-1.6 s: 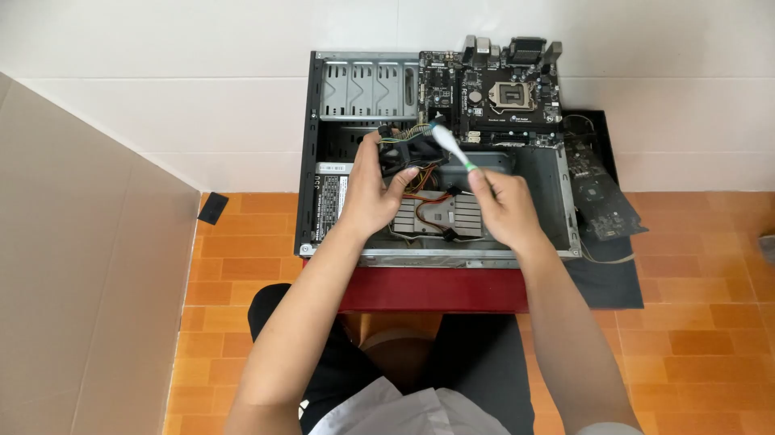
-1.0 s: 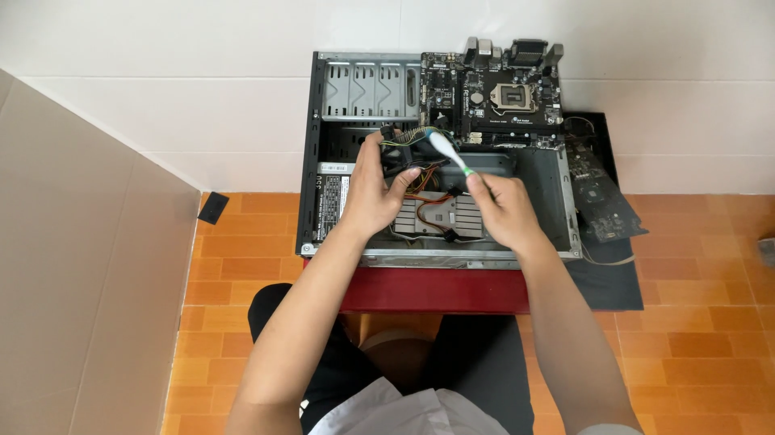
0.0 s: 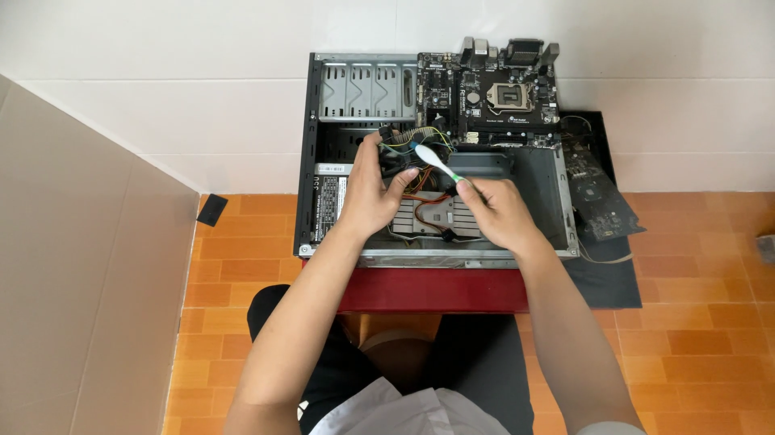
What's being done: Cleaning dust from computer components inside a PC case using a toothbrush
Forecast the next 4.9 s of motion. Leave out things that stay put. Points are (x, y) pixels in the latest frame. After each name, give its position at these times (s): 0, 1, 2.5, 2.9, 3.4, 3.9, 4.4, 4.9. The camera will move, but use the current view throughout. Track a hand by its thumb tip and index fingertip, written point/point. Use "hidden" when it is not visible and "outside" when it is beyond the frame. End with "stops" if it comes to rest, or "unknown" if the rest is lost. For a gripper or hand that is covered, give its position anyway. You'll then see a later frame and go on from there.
green and white toothbrush: (452, 175) (461, 163) (512, 136) (506, 142) (505, 140) (464, 162) (451, 174) (447, 177)
CPU cooler fan with heatsink: (409, 153) (406, 152) (447, 186) (447, 187) (441, 178) (409, 155) stops
left hand: (412, 167)/(392, 132) (412, 169)/(390, 134) (452, 206)/(455, 162) (447, 214)/(449, 162) (442, 202)/(430, 152) (425, 175)/(389, 132) stops
right hand: (459, 183)/(477, 214) (467, 174)/(481, 210) (478, 179)/(489, 173) (485, 170)/(483, 168) (489, 166)/(481, 168) (473, 173)/(477, 207) (458, 182)/(474, 214) (459, 184)/(473, 215)

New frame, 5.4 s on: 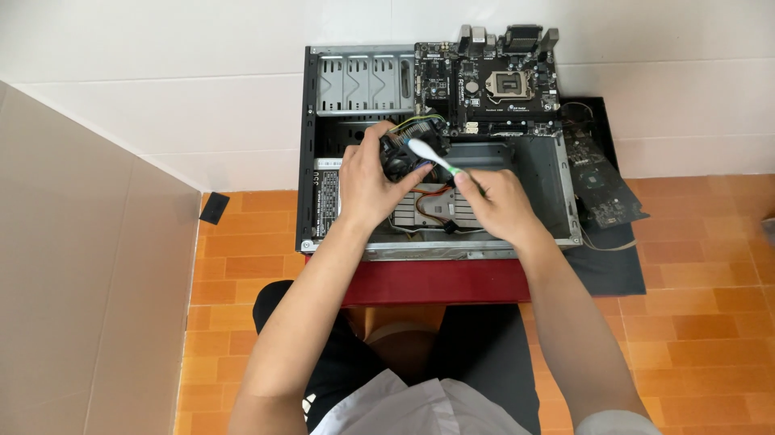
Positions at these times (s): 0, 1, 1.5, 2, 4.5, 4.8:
green and white toothbrush: (447, 167) (450, 164) (454, 162) (452, 164) hidden (639, 85)
CPU cooler fan with heatsink: (411, 150) (416, 152) (402, 149) (404, 150) (430, 162) (413, 144)
left hand: (430, 170)/(394, 126) (432, 175)/(397, 123) (410, 152)/(374, 108) (410, 155)/(378, 111) (435, 175)/(411, 121) (398, 143)/(381, 105)
right hand: (458, 171)/(476, 206) (461, 172)/(483, 203) (463, 167)/(484, 198) (459, 170)/(482, 199) outside (581, 76)/(541, 77)

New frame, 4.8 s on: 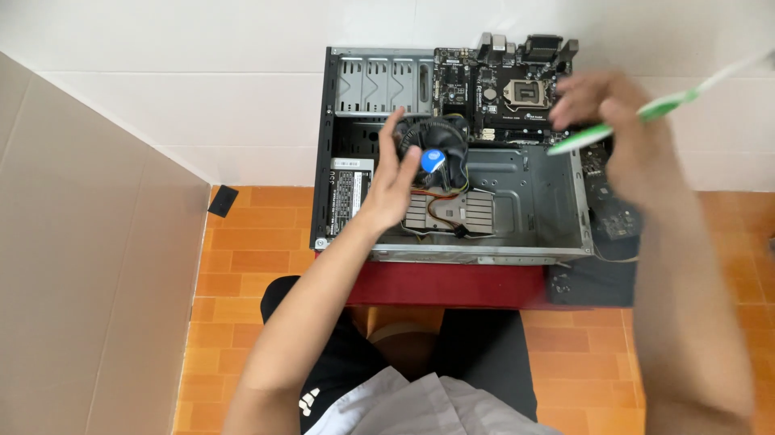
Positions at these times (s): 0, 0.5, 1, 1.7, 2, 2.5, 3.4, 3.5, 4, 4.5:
green and white toothbrush: (664, 105) (546, 153) (540, 153) (538, 153) (534, 155) (493, 167) (480, 170) (483, 166) (484, 166) (487, 160)
CPU cooler fan with heatsink: (431, 151) (399, 97) (388, 58) (388, 62) (386, 70) stops
multicolored power cable bundle: (434, 197) (434, 197) (434, 197) (434, 197) (434, 197) (433, 139) (422, 145) stops
left hand: (418, 150)/(401, 111) (398, 98)/(380, 60) (373, 92)/(404, 75) (368, 105)/(403, 71) (407, 135)/(436, 92) (435, 189)/(443, 161) (444, 176)/(440, 167) stops
right hand: (606, 94)/(563, 92) (514, 150)/(494, 174) (513, 150)/(498, 181) (511, 154)/(500, 184) (508, 157)/(499, 188) (487, 181)/(501, 212) (482, 179)/(503, 206) (485, 176)/(504, 205) (487, 174)/(503, 202) (489, 170)/(506, 199)

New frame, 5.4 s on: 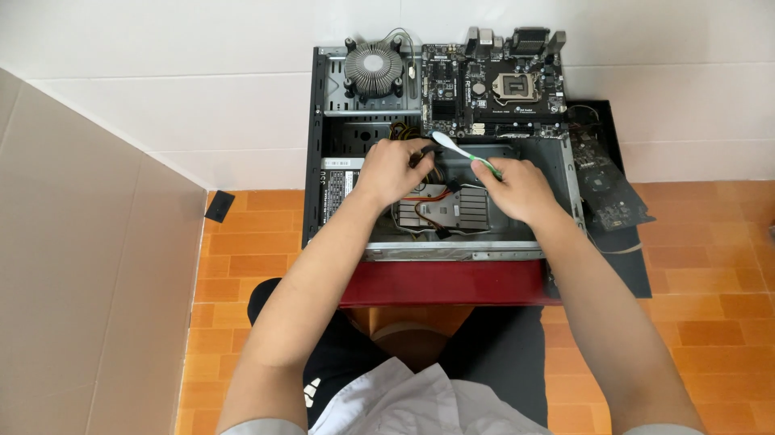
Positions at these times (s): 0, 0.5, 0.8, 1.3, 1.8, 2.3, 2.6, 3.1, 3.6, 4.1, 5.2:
green and white toothbrush: (475, 158) (470, 155) (464, 146) (469, 144) (461, 150) (468, 139) (468, 139) (467, 142) (471, 164) (502, 131) (468, 138)
multicolored power cable bundle: (420, 157) (422, 160) (420, 157) (422, 151) (419, 155) (422, 151) (422, 151) (422, 153) (432, 174) (444, 153) (422, 129)
left hand: (428, 157)/(433, 146) (425, 147)/(429, 143) (425, 138)/(428, 137) (422, 135)/(430, 133) (417, 133)/(428, 128) (423, 133)/(429, 130) (423, 134)/(428, 125) (429, 138)/(432, 124) (443, 166)/(439, 167) (435, 162)/(435, 162) (412, 125)/(422, 141)
right hand: (476, 164)/(494, 194) (472, 161)/(494, 189) (469, 152)/(492, 176) (470, 150)/(493, 177) (464, 156)/(488, 182) (471, 147)/(491, 171) (471, 146)/(493, 173) (468, 151)/(488, 170) (466, 158)/(460, 155) (488, 137)/(491, 155) (472, 147)/(488, 173)

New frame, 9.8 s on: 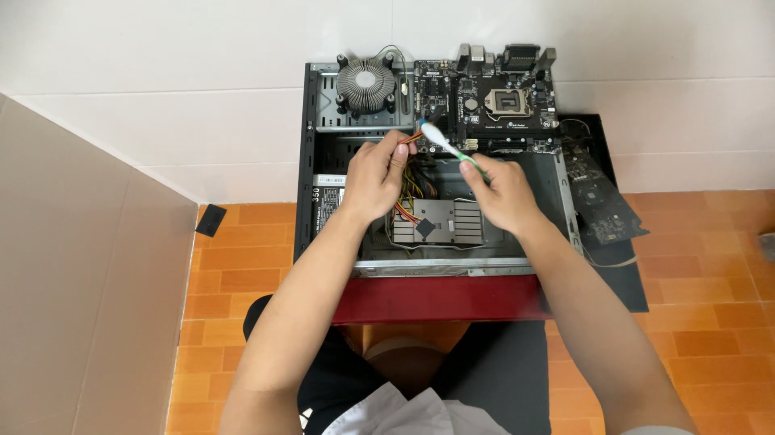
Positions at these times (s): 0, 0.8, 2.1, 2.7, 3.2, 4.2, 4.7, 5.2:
green and white toothbrush: (460, 155) (455, 158) (457, 161) (454, 163) (462, 155) (454, 165) (454, 170) (461, 158)

